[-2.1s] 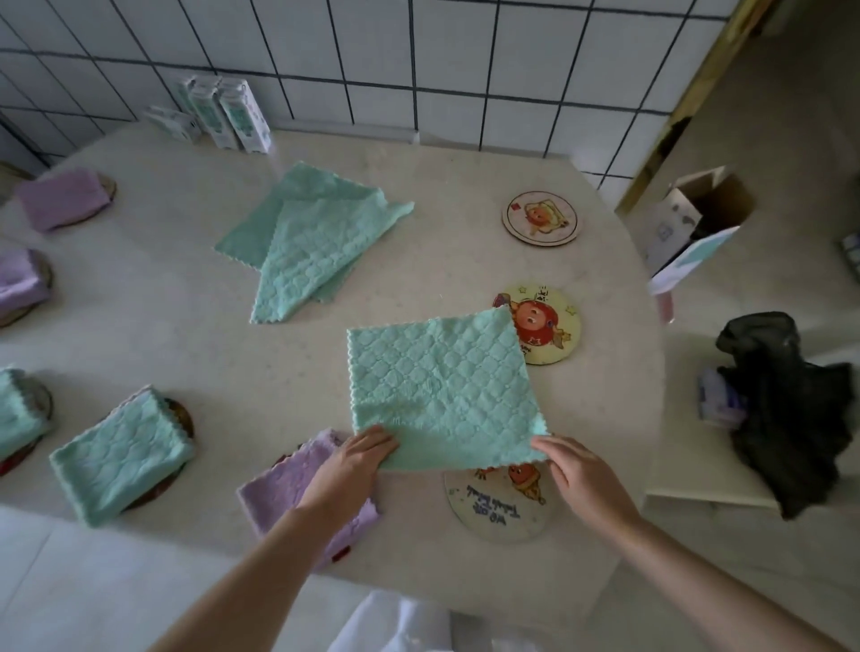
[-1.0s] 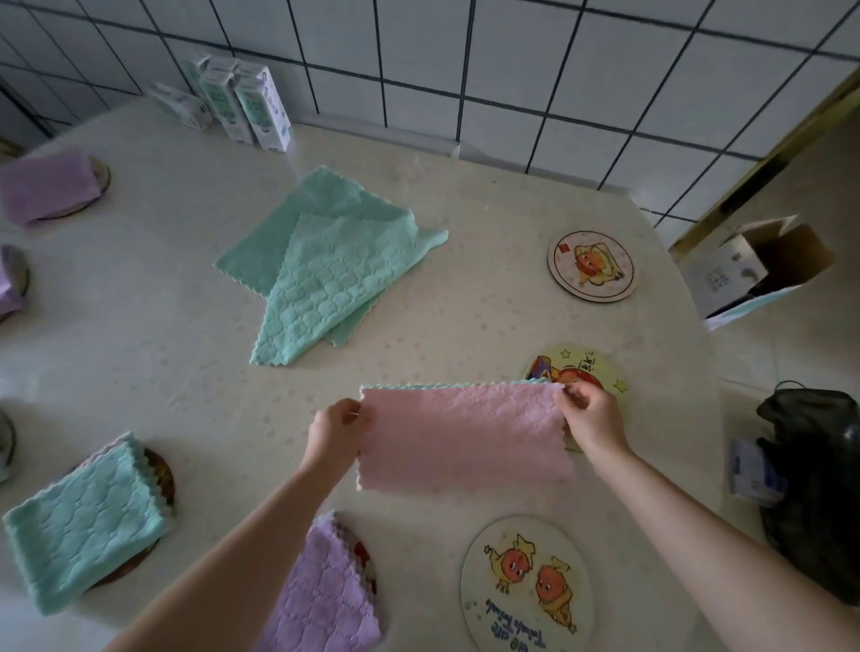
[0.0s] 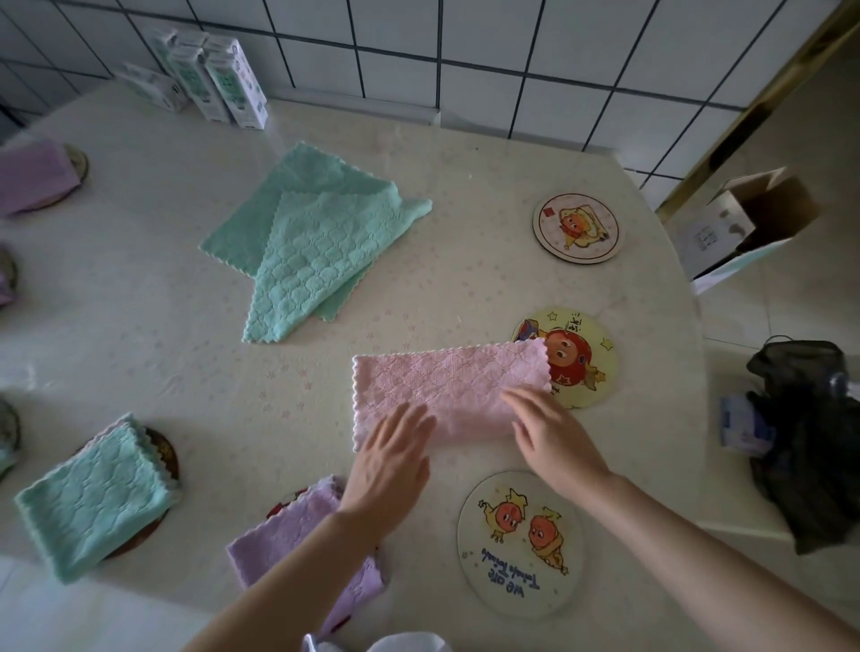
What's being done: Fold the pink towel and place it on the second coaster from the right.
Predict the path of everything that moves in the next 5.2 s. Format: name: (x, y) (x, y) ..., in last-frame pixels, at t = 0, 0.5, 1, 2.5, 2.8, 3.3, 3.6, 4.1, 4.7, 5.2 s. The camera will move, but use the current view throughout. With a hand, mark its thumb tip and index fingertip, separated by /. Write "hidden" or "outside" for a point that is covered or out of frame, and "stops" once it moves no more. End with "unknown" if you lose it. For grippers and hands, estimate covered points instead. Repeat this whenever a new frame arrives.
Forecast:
pink and green two-sided towel: (451, 390) (452, 390) (451, 390) (439, 435) (437, 400) (433, 394) (432, 393) (435, 393) (433, 393) (444, 389)
left hand: (421, 454)/(428, 413) (413, 497)/(419, 440) (390, 487)/(378, 450) (403, 485)/(420, 464) (398, 413)/(396, 429) (392, 382)/(395, 399) (388, 376)/(375, 366) (414, 417)/(392, 347) (398, 371)/(390, 341) (429, 379)/(434, 371)
right hand: (520, 422)/(503, 391) (585, 469)/(534, 424) (560, 465)/(532, 432) (520, 472)/(472, 447) (470, 438)/(474, 438) (469, 395)/(491, 413) (466, 384)/(490, 412) (470, 389)/(489, 409) (460, 414)/(474, 414) (455, 431)/(469, 404)

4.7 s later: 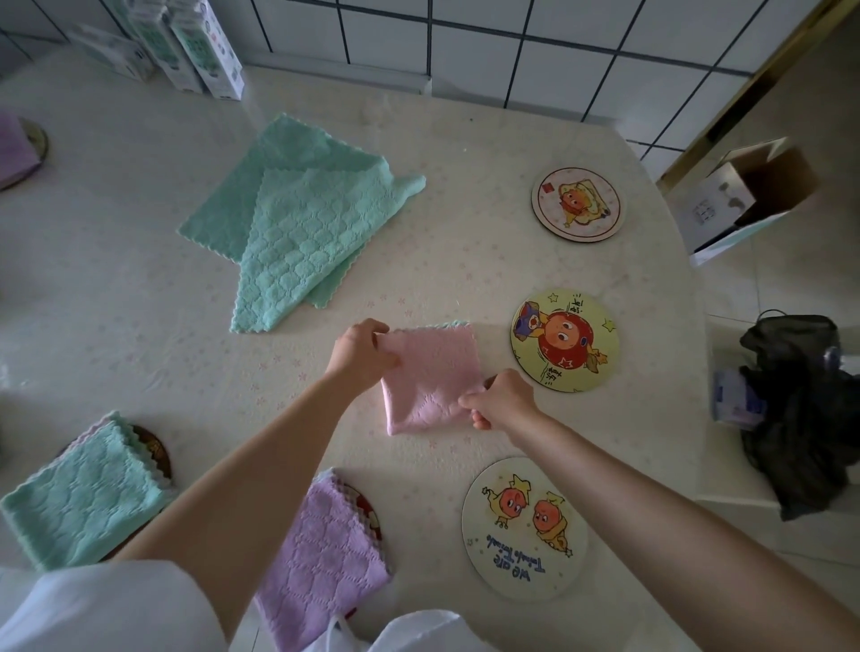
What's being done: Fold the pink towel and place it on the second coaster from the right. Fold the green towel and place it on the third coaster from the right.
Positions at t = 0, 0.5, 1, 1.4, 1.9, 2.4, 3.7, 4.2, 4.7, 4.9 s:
pink and green two-sided towel: (430, 378) (443, 374) (498, 453) (496, 505) stops
green and pink two-sided towel: (312, 235) (312, 235) (312, 235) (312, 235) (312, 235) (312, 235) (306, 237) (313, 84) (451, 252) (463, 325)
left hand: (396, 358)/(386, 328) (431, 368)/(435, 360) (470, 469)/(469, 460) (469, 537)/(467, 529) (411, 469)/(405, 446) (290, 331)/(287, 317) (295, 182)/(295, 172) (187, 10)/(211, 7) (363, 327)/(381, 305) (395, 423)/(413, 403)
right hand: (462, 401)/(476, 401) (458, 420)/(470, 391) (575, 494)/(567, 490) (583, 554)/(587, 557) (603, 481)/(597, 481) (475, 307)/(470, 315) (369, 174)/(384, 170) (412, 3)/(398, 15) (566, 292)/(544, 270) (583, 381)/(558, 366)

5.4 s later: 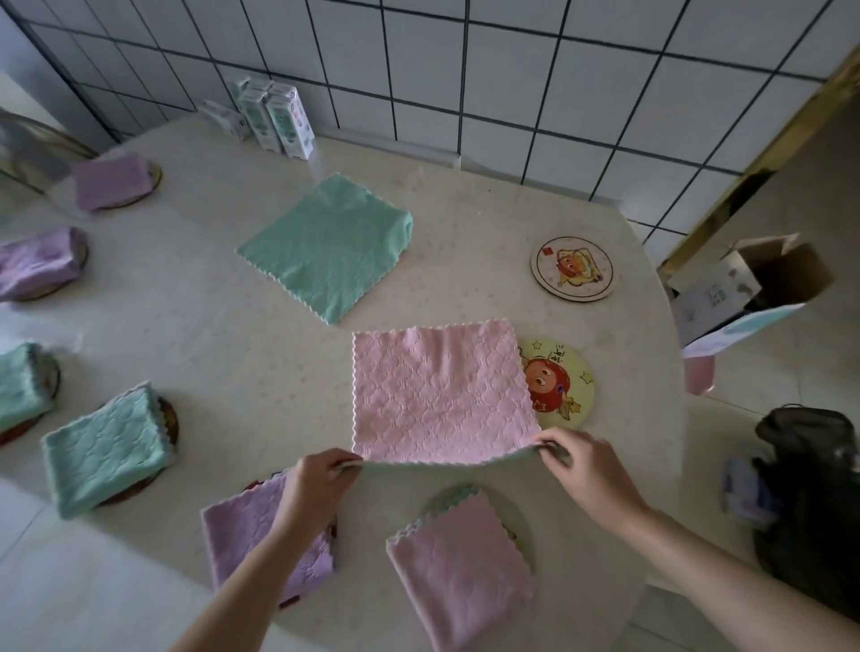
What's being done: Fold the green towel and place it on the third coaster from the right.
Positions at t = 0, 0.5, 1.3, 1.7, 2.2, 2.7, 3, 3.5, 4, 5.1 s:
green and pink two-sided towel: (441, 395) (440, 374) (440, 365) (439, 358) (437, 363) (437, 357) (440, 353) (444, 396) (443, 410) (433, 365)
left hand: (353, 470)/(363, 463) (353, 370)/(353, 379) (358, 336)/(361, 340) (406, 393)/(411, 353) (404, 444)/(391, 409) (386, 427)/(369, 401) (441, 414)/(425, 361) (428, 462)/(443, 429) (413, 457)/(428, 429) (399, 357)/(390, 364)
right hand: (541, 457)/(533, 447) (528, 340)/(525, 331) (512, 318)/(521, 322) (522, 347)/(522, 325) (540, 433)/(499, 394) (545, 421)/(509, 397) (514, 403)/(491, 404) (511, 407)/(475, 385) (506, 420)/(475, 414) (458, 355)/(481, 365)

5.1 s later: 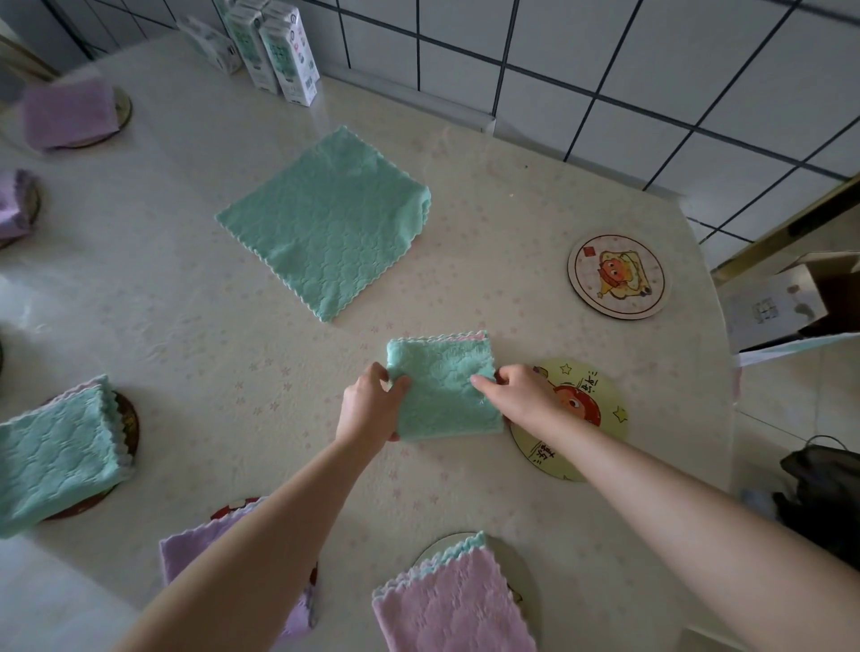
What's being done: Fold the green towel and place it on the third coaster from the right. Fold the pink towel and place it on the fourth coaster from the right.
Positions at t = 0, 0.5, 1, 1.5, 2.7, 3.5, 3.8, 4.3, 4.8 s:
green and pink two-sided towel: (442, 386) (445, 387) (447, 387) (431, 413) (571, 428) (559, 422) stops
left hand: (403, 374)/(392, 379) (422, 409)/(414, 353) (430, 393)/(418, 344) (416, 384)/(413, 372) (543, 417)/(538, 412) (499, 393)/(493, 385) (414, 349)/(410, 333) (338, 336)/(332, 305) (319, 269)/(317, 276)
right hand: (473, 378)/(500, 394) (485, 379)/(499, 378) (471, 407)/(504, 396) (484, 436)/(490, 437) (646, 414)/(647, 403) (636, 405)/(631, 398) (563, 311)/(555, 311) (457, 250)/(418, 227) (416, 219)/(404, 214)

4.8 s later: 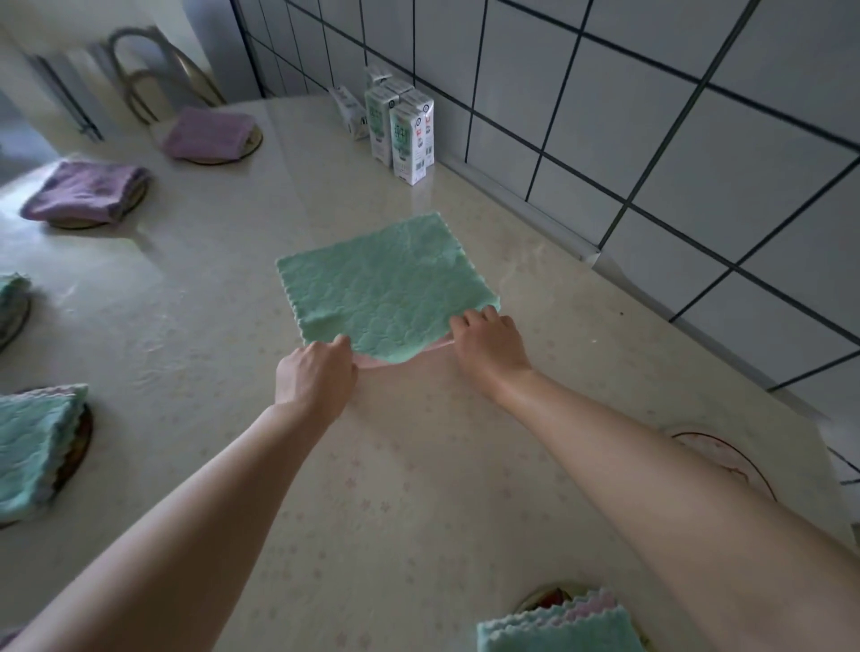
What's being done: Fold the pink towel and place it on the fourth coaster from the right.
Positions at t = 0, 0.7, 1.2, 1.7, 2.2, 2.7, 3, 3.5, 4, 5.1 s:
pink and green two-sided towel: (384, 289) (372, 373) (393, 558) (390, 547) (391, 510) (390, 507) (383, 509) (387, 511) (385, 496) (397, 631)
left hand: (344, 354)/(340, 359) (251, 474)/(269, 461) outside (223, 584)/(227, 580) (245, 503)/(246, 519) (223, 509)/(220, 517) (353, 627)/(356, 554) outside/(316, 616) outside/(285, 579) outside
right hand: (473, 334)/(462, 323) (510, 442)/(501, 437) outside (527, 500)/(523, 498) (484, 427)/(486, 430) (486, 414)/(496, 418) (485, 523)/(459, 492) (560, 577)/(491, 548) (528, 558)/(490, 553) (498, 647)/(442, 651)

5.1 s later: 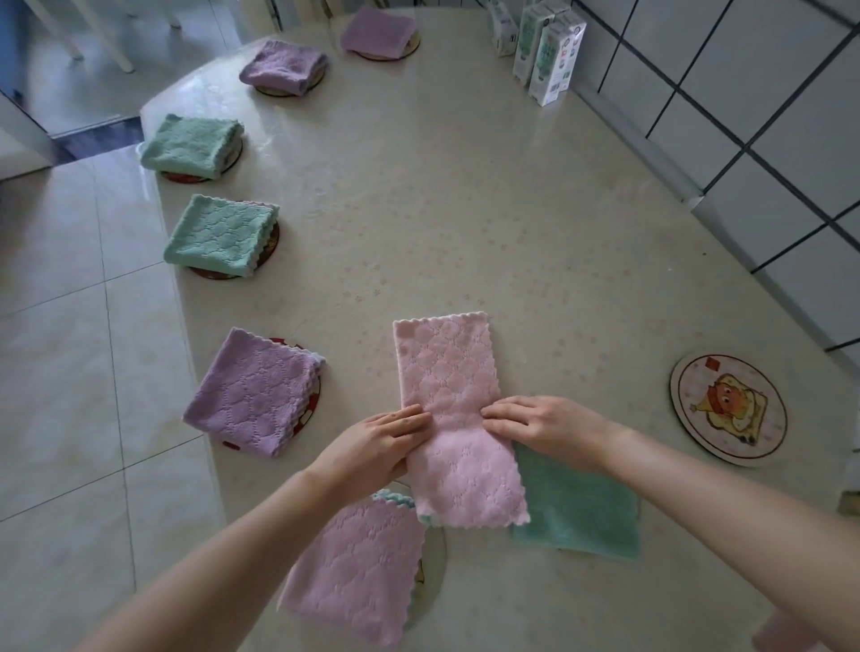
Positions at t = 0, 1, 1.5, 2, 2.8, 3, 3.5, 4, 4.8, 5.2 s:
pink and green two-sided towel: (454, 417) (443, 357) (444, 361) (448, 371) (600, 376) (672, 390) (750, 403) (745, 402) (751, 398) (762, 408)
left hand: (416, 458)/(432, 428) (407, 356)/(397, 373) (409, 365)/(389, 345) (416, 355)/(413, 321) (555, 345)/(552, 339) (630, 354)/(626, 343) (706, 350)/(706, 336) (684, 376)/(679, 366) (715, 461)/(743, 410) (616, 444)/(622, 405)
right hand: (524, 436)/(487, 423) (470, 364)/(489, 370) (480, 359)/(502, 367) (468, 393)/(507, 367) (639, 384)/(645, 380) (713, 402)/(713, 396) (787, 437)/(784, 432) (799, 407)/(796, 405) (798, 434)/(814, 418) (730, 506)/(733, 485)

